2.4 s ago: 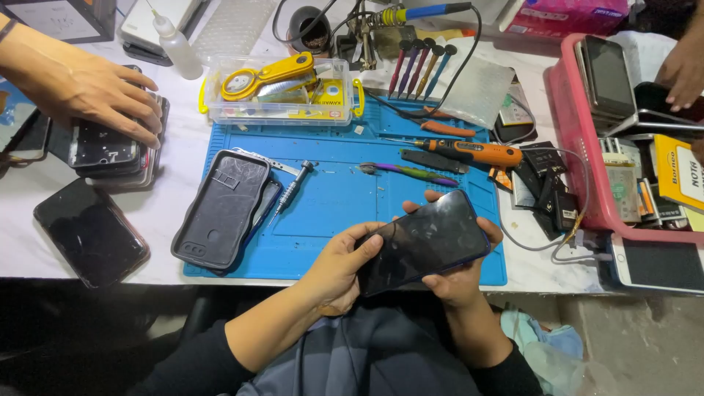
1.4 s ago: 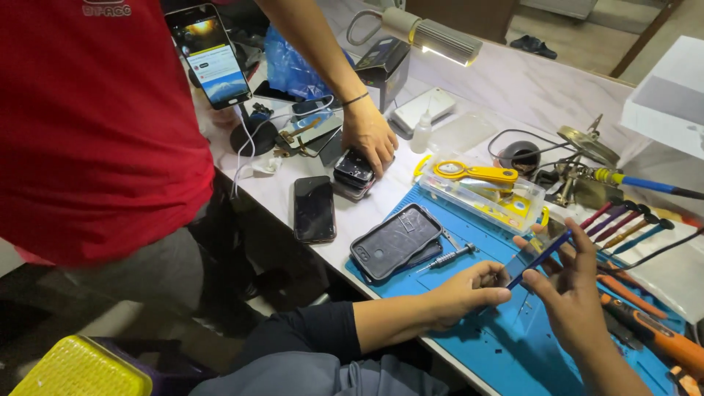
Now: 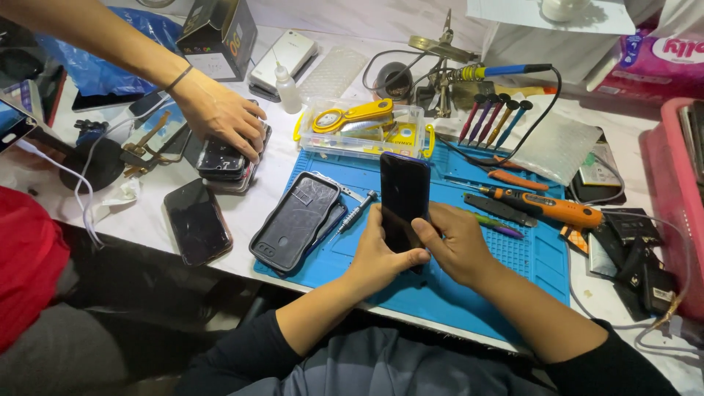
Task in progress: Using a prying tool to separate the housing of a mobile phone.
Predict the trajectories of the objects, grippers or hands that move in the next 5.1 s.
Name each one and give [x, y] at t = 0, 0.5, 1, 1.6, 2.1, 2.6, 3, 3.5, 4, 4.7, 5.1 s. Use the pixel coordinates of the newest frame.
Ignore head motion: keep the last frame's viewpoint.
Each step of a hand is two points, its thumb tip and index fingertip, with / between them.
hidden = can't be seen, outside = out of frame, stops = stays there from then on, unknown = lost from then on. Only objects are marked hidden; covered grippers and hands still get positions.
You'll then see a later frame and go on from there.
blue smartphone with black screen: [405, 205] [387, 197] [418, 217] [420, 220] [418, 220] [378, 216] [379, 212] [382, 212] [383, 222] [374, 216] [373, 214]
black-handled prying tool: [498, 209] [498, 209] [498, 209] [498, 209] [498, 209] [498, 209] [498, 209] [476, 209] [465, 183] [444, 224] [435, 230]
left hand: [429, 253]/[401, 216] [414, 228]/[397, 207] [430, 263]/[420, 214] [426, 268]/[415, 209] [422, 261]/[419, 231] [382, 240]/[399, 196] [389, 234]/[387, 200] [400, 230]/[382, 201] [401, 228]/[380, 201] [395, 220]/[374, 206] [396, 218]/[373, 205]
right hand: [415, 218]/[426, 240] [408, 229]/[416, 233] [428, 241]/[439, 157] [430, 248]/[436, 166] [431, 234]/[438, 161] [480, 177]/[477, 170] [505, 210]/[504, 210] [498, 217]/[482, 207] [492, 166]/[492, 165] [425, 228]/[428, 214] [416, 231]/[423, 217]

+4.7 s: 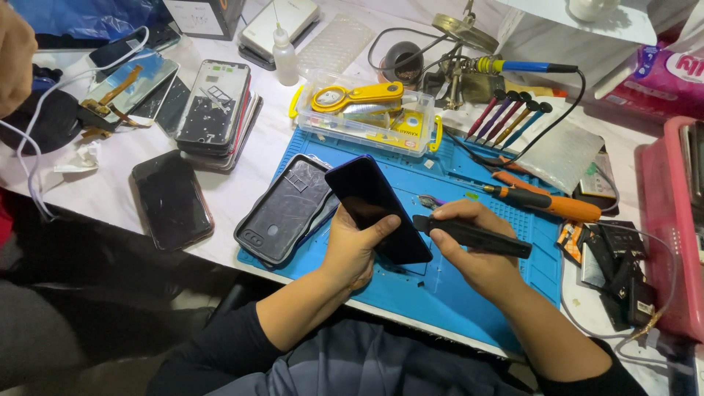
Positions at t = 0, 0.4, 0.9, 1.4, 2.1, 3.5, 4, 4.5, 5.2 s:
blue smartphone with black screen: [377, 210] [376, 209] [377, 212] [376, 209] [363, 202] [357, 203] [371, 210] [387, 219] [392, 220]
black-handled prying tool: [473, 235] [459, 242] hidden hidden [386, 220] [351, 199] [389, 204] hidden hidden
left hand: [401, 217]/[378, 199] [402, 215]/[376, 197] [401, 223]/[376, 201] [403, 218]/[378, 199] [382, 202]/[360, 189] [380, 200]/[356, 185] [397, 216]/[374, 199] [414, 231]/[390, 209] [419, 232]/[392, 203]
right hand: [434, 230]/[439, 215] [425, 232]/[434, 218] [417, 234]/[423, 231] [426, 228]/[435, 223] [422, 238]/[430, 228] [415, 237]/[416, 234] [416, 238]/[418, 231] [417, 226]/[425, 222] [424, 221]/[434, 217]

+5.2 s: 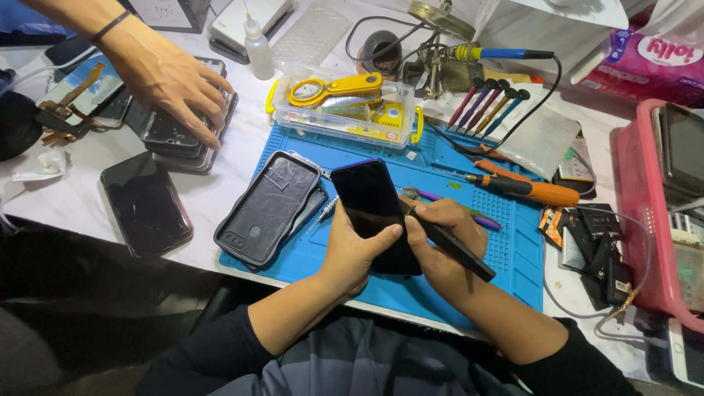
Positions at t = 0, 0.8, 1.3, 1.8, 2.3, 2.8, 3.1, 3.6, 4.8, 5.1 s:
blue smartphone with black screen: [377, 217] [387, 224] [389, 227] [390, 227] [393, 230] [387, 229] [389, 231] [387, 232] [393, 235] [395, 235]
black-handled prying tool: [448, 241] [454, 277] [460, 253] [457, 248] [476, 225] [471, 246] [469, 254] [459, 272] [472, 261] [498, 289]
left hand: [405, 227]/[377, 199] [423, 244]/[365, 187] [428, 254]/[367, 184] [430, 254]/[369, 181] [439, 251]/[378, 182] [427, 241]/[360, 181] [419, 234]/[373, 169] [414, 239]/[380, 196] [420, 238]/[389, 198] [427, 248]/[388, 204]
right hand: [409, 217]/[419, 213] [410, 236]/[419, 236] [423, 223]/[436, 220] [423, 218]/[434, 216] [440, 204]/[452, 197] [426, 228]/[440, 219] [424, 236]/[439, 225] [411, 245]/[424, 242] [423, 240]/[439, 232] [442, 264]/[456, 258]

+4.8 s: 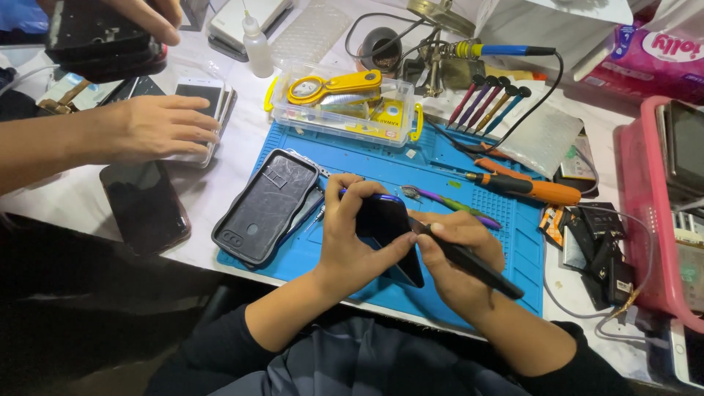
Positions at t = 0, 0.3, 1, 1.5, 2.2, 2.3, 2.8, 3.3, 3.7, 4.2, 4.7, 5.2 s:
blue smartphone with black screen: [387, 232] [389, 232] [410, 241] [414, 243] [416, 243] [414, 240] [414, 238] [413, 238] [415, 241] [419, 240] [414, 238] [413, 238]
black-handled prying tool: [466, 259] [492, 287] [526, 273] [521, 298] [530, 260] [528, 257] [496, 312] [521, 285] [525, 254] [524, 283] [488, 312] [511, 252]
left hand: [415, 235]/[383, 194] [421, 245]/[381, 200] [428, 259]/[401, 218] [429, 254]/[407, 224] [436, 253]/[411, 222] [438, 256]/[402, 214] [432, 259]/[396, 217] [433, 260]/[392, 218] [439, 266]/[395, 220] [436, 264]/[399, 218] stops
right hand: [417, 237]/[434, 229] [436, 262]/[450, 256] [456, 256]/[465, 250] [456, 268]/[458, 267] [460, 256]/[470, 244] [462, 253]/[471, 241] [453, 273]/[448, 267] [456, 261]/[453, 257] [463, 253]/[473, 241] [456, 263]/[460, 251] [438, 265]/[437, 261] [446, 241]/[455, 231]

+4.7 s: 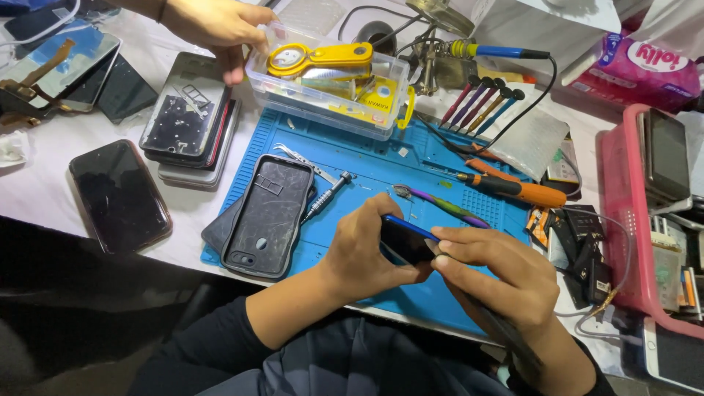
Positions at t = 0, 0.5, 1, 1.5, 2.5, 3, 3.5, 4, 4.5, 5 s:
blue smartphone with black screen: [411, 239] [411, 239] [403, 241] [395, 241] [403, 239] [391, 283] [379, 265] [381, 258] [376, 265] [362, 240]
black-handled prying tool: [492, 317] [514, 256] [480, 300] [473, 272] [475, 226] [555, 326] [437, 330] [434, 336] [441, 324] [447, 313]
left hand: [430, 263]/[396, 221] [433, 262]/[394, 218] [428, 267]/[398, 221] [430, 253]/[393, 225] [431, 260]/[393, 217] [423, 312]/[383, 256] [384, 264]/[349, 219] [400, 297]/[355, 209] [396, 285]/[364, 208] [380, 250]/[344, 210]
right hand: [440, 268]/[440, 264] [447, 244]/[458, 234] [416, 260]/[422, 247] [406, 241]/[400, 232] [417, 218]/[422, 203] [519, 311]/[535, 293] [405, 316]/[404, 292] [409, 312]/[406, 293] [420, 303]/[408, 283] [425, 300]/[427, 272]

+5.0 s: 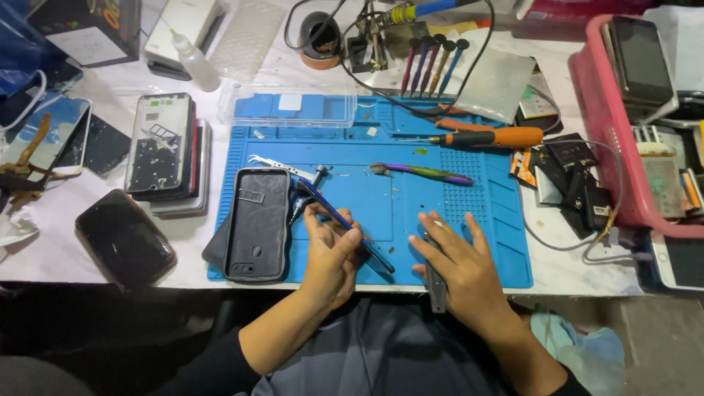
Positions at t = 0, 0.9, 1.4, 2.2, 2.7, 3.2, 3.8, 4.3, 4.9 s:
black-handled prying tool: [436, 273] [434, 251] [420, 242] [407, 263] [431, 280] [397, 294] [437, 272] [433, 257] [419, 280]
left hand: [361, 229]/[323, 201] [365, 230]/[318, 194] [368, 231]/[318, 196] [366, 232]/[324, 202] [379, 234]/[334, 203] [367, 231]/[336, 213] [363, 221]/[329, 193] [369, 219]/[332, 193] [371, 222]/[335, 199]
right hand: [413, 265]/[409, 239] [390, 245]/[394, 229] [378, 232]/[381, 220] [371, 243]/[369, 237] [390, 259]/[394, 256] [378, 261]/[375, 259] [393, 257]/[394, 252] [393, 247]/[393, 239] [386, 258]/[383, 253]

